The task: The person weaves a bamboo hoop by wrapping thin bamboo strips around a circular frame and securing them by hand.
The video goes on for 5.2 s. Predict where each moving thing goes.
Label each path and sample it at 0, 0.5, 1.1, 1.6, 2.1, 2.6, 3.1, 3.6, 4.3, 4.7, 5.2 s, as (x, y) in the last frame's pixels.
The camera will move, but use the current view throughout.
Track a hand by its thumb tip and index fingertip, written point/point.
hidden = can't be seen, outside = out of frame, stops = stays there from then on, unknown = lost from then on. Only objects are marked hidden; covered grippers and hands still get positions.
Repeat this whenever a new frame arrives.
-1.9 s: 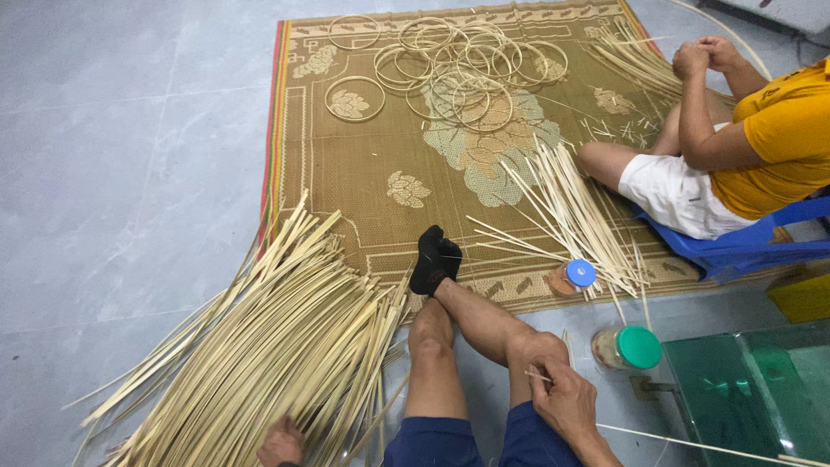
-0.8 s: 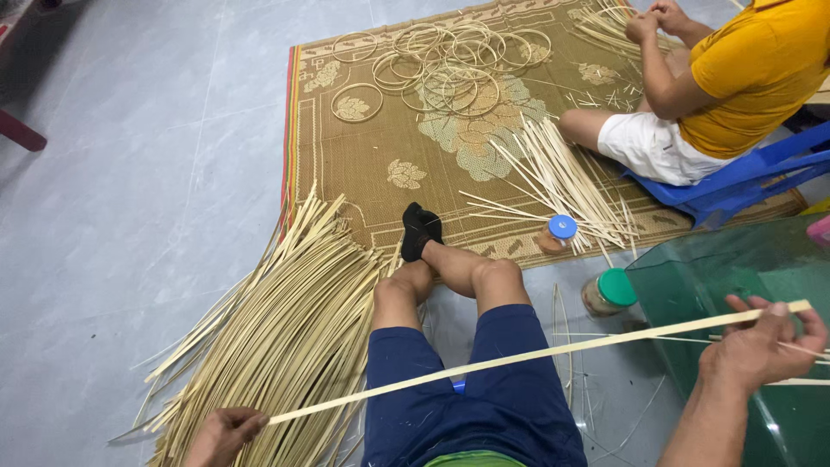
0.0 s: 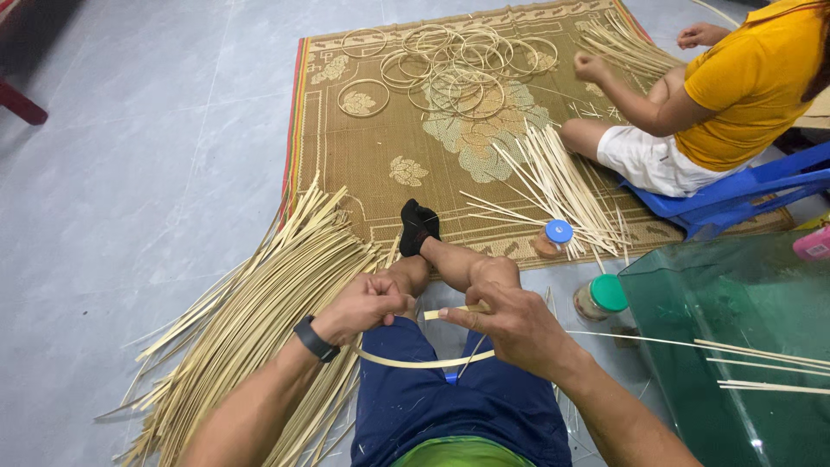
wide flat bamboo strip (hoop frame): (421, 365) (420, 366) (404, 365) (470, 202) (488, 200) (494, 208) (498, 221) (535, 278) (507, 256) (576, 338) (476, 205)
thin bamboo binding strip: (471, 355) (456, 356) (475, 361) (498, 323) (520, 286) (491, 274) (474, 274) (480, 289) (483, 302) (511, 353) (514, 356)
left hand: (409, 303)/(401, 312) (424, 303)/(425, 314) (443, 342)/(441, 353) (420, 264)/(434, 268) (447, 258)/(454, 249) (448, 256)/(452, 263) (451, 267)/(454, 272) (485, 312)/(494, 318) (470, 289)/(478, 290) (509, 366)/(514, 377) (467, 314)/(463, 313)
right hand: (481, 320)/(442, 314) (468, 324)/(435, 315) (455, 347)/(456, 337) (563, 296)/(532, 276) (519, 293)/(523, 293) (501, 286)/(504, 287) (483, 281)/(488, 286) (483, 272)/(488, 271) (498, 341)/(498, 344) (502, 326)/(498, 334) (477, 318)/(468, 312)

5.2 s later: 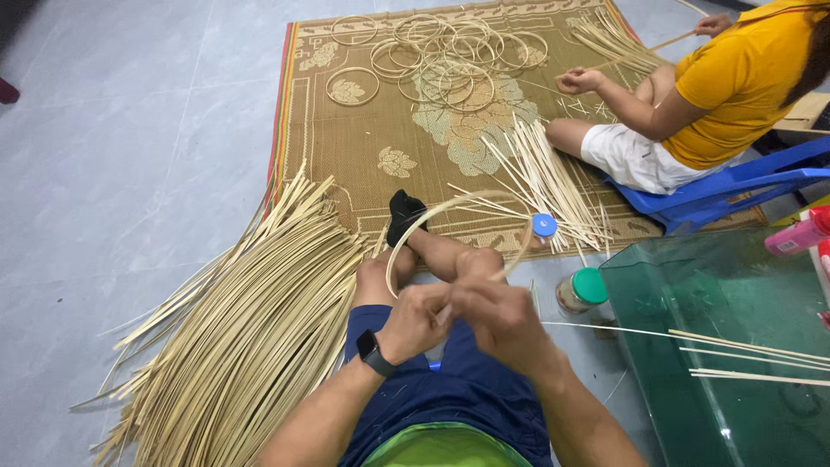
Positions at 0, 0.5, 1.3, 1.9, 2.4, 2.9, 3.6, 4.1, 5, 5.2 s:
wide flat bamboo strip (hoop frame): (467, 197) (566, 326) (497, 245) (559, 375) (557, 376) (558, 383) (342, 308) (331, 312) (357, 347) (357, 348)
thin bamboo binding strip: (501, 346) (505, 348) (433, 277) hidden hidden hidden hidden hidden hidden hidden
left hand: (456, 305)/(451, 304) (493, 357)/(502, 357) (430, 289)/(426, 273) (430, 311)/(436, 294) (426, 298)/(420, 303) (432, 308)/(435, 310) (436, 298)/(441, 296) (432, 294)/(440, 313) (438, 304)/(434, 319) (444, 303)/(431, 324)
right hand: (465, 308)/(457, 302) (479, 298)/(474, 322) (432, 277)/(422, 275) (438, 278)/(439, 275) (440, 306)/(430, 297) (439, 293)/(436, 289) (453, 300)/(446, 300) (447, 314)/(445, 317) (452, 325)/(447, 326) (458, 319)/(451, 327)

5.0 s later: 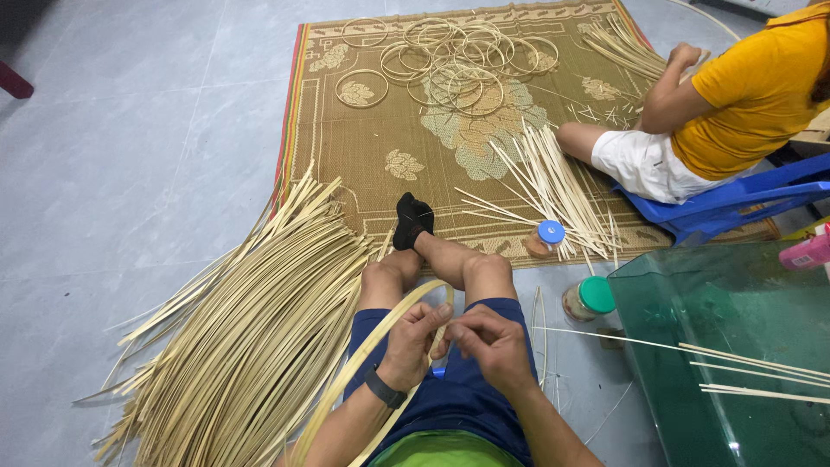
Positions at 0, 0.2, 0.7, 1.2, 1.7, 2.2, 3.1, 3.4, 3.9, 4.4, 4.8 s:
wide flat bamboo strip (hoop frame): (359, 350) (359, 351) (347, 348) (353, 335) (356, 337) (381, 353) (501, 277) (512, 287) (539, 319) (536, 311) (493, 340)
left hand: (442, 308)/(437, 323) (448, 308)/(435, 328) (451, 303)/(442, 324) (462, 302)/(452, 323) (464, 304)/(455, 324) (464, 305)/(460, 320) (462, 304)/(464, 290) (474, 316)/(478, 301) (495, 343)/(503, 328) (495, 335)/(504, 319) (480, 308)/(478, 307)
right hand: (456, 330)/(451, 331) (461, 325)/(454, 332) (462, 326)/(459, 327) (468, 329)/(466, 331) (472, 330)/(468, 330) (468, 329)/(467, 330) (483, 305)/(479, 309) (487, 305)/(484, 316) (515, 332)/(511, 349) (520, 335)/(523, 355) (519, 306)/(503, 280)

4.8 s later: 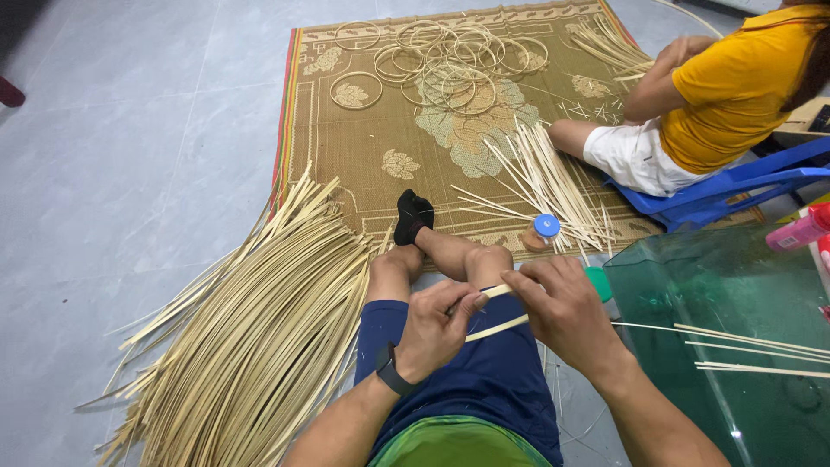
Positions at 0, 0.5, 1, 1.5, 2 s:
wide flat bamboo strip (hoop frame): (495, 328) (490, 435) (501, 437) (494, 432) (492, 418)
left hand: (483, 298)/(480, 297) (446, 263)/(462, 315) (442, 256)/(459, 315) (455, 281)/(453, 309) (460, 288)/(462, 313)
right hand: (520, 295)/(505, 269) (458, 314)/(475, 293) (454, 300)/(479, 298) (481, 286)/(508, 292) (510, 281)/(528, 286)

